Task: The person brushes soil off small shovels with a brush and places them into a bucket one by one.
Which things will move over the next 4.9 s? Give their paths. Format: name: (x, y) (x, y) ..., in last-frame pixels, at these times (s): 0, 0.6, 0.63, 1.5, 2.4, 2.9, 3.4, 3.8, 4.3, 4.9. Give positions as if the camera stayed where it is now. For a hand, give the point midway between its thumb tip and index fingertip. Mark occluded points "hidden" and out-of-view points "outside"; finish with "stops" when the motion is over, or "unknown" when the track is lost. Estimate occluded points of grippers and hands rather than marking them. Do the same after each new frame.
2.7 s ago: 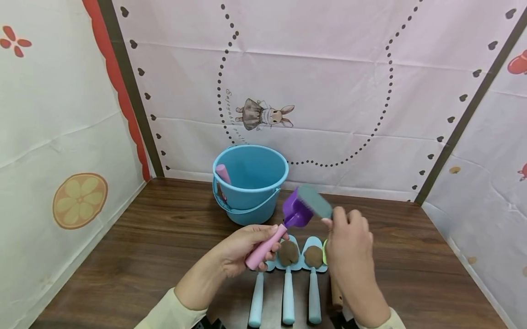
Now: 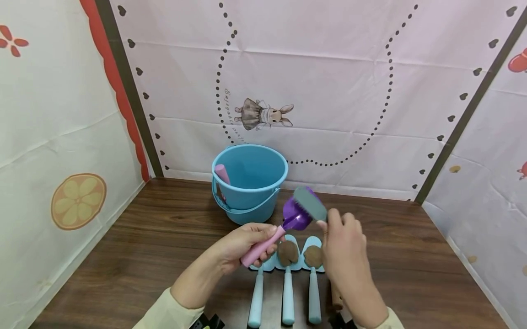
gray-green scrub brush: (311, 205) (333, 197) (333, 197) (331, 196) (324, 199) stops
purple shovel with pink handle: (282, 228) (284, 231) (284, 231) (254, 178) (250, 175) hidden hidden hidden (225, 171) (225, 171)
left hand: (269, 233) (269, 236) (268, 235) (239, 183) (229, 172) (234, 176) (235, 174) (238, 172) (237, 190) (228, 203)
right hand: (313, 222) (332, 215) (332, 215) (330, 214) (325, 217) stops

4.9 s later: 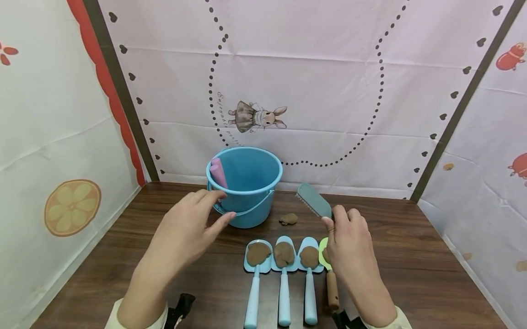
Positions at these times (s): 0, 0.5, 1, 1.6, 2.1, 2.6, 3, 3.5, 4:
gray-green scrub brush: (315, 201) (313, 202) (313, 203) (312, 203) (309, 205) (295, 211) (282, 220) (285, 213) (294, 207)
light blue shovel with wide rounded blade: (256, 280) (256, 280) (255, 270) (250, 267) (247, 252) (258, 224) (261, 215) stops
wide brown soil clump: (259, 253) (259, 253) (259, 253) (258, 251) (263, 236) (282, 218) (288, 205) (288, 200) (276, 202)
left hand: (220, 206) (242, 268) (241, 293) (228, 293) (230, 260) (241, 224) (245, 213) stops
right hand: (316, 218) (315, 218) (314, 221) (313, 221) (310, 223) (299, 229) (287, 237) (289, 228) (297, 220)

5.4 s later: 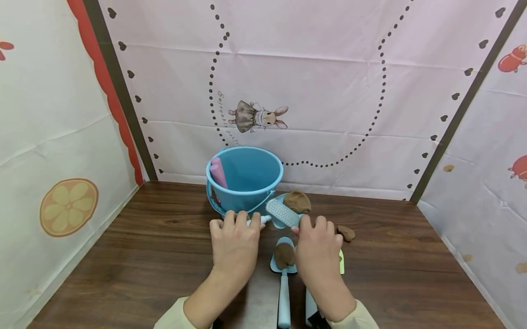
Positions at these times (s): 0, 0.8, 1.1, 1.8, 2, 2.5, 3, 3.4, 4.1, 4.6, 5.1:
gray-green scrub brush: (284, 214) (287, 213) (308, 203) (311, 202) (294, 207) (315, 201) (321, 200) (324, 194) (297, 204) (291, 206) (290, 206)
light blue shovel with wide rounded blade: (264, 219) (265, 219) (266, 222) (265, 221) (264, 221) (266, 220) (265, 219) (267, 222) (271, 225) stops
wide brown soil clump: (297, 202) hidden hidden hidden hidden hidden hidden (283, 217) stops
left hand: (249, 219) (251, 221) (252, 223) (251, 222) (251, 222) (253, 220) (252, 221) (258, 227) (262, 226) (265, 229) (264, 230)
right hand: (291, 228) (291, 225) (308, 218) (311, 218) (299, 223) (316, 218) (322, 216) (325, 212) (300, 221) (296, 222) (296, 223)

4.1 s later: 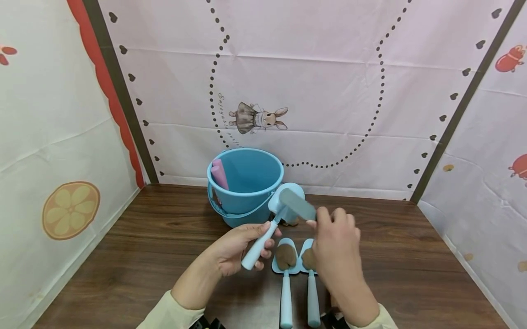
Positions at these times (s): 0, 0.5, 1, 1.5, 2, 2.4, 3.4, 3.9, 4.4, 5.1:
gray-green scrub brush: (298, 205) (292, 207) (291, 207) (313, 199) (281, 217) (311, 200) (325, 195) stops
light blue shovel with wide rounded blade: (273, 226) (276, 229) (276, 228) (279, 233) (277, 232) (278, 233) (277, 232) (275, 231) (263, 195) (242, 185)
left hand: (263, 227) (266, 230) (266, 230) (268, 235) (267, 234) (267, 236) (266, 235) (263, 234) (247, 204) (222, 185)
right hand: (301, 221) (297, 222) (297, 223) (314, 216) (288, 233) (310, 219) (325, 212) stops

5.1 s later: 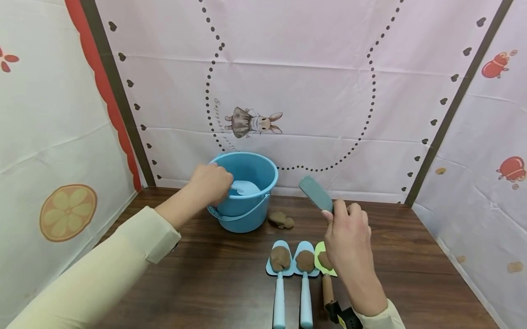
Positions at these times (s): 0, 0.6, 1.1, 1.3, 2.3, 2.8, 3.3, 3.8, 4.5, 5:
light blue shovel with wide rounded blade: (236, 187) (237, 192) hidden hidden (219, 180) stops
light blue shovel with tapered blade: (280, 284) (280, 284) (280, 284) (280, 284) (280, 284) (280, 284) (280, 284) (280, 284) (282, 274) (279, 272)
left hand: (217, 187) (221, 185) (221, 188) (224, 186) (238, 199) (243, 210) (245, 213) (266, 249) (272, 298) (264, 293)

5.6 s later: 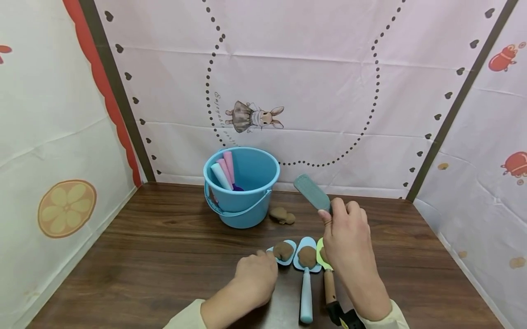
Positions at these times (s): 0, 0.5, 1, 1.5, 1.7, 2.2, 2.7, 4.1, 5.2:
gray-green scrub brush: (313, 194) (308, 196) (288, 206) (270, 218) (271, 217) (280, 213) (288, 209) (297, 205) (282, 214)
light blue shovel with tapered blade: (273, 258) (271, 245) (256, 218) (259, 204) (260, 201) (259, 213) (261, 215) (255, 221) (260, 223)
oval brown soil clump: (282, 250) (288, 234) (274, 212) (279, 199) (279, 199) (285, 200) (285, 198) hidden (345, 255)
left hand: (257, 273) (254, 248) (239, 216) (233, 209) (236, 211) (244, 213) (245, 218) (240, 223) (246, 224)
right hand: (314, 211) (310, 215) (292, 226) (274, 237) (276, 236) (286, 228) (295, 223) (299, 221) (287, 225)

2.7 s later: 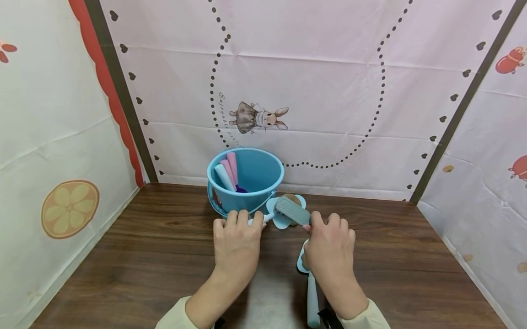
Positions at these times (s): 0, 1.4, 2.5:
oval brown soil clump: (290, 200) hidden (351, 258)

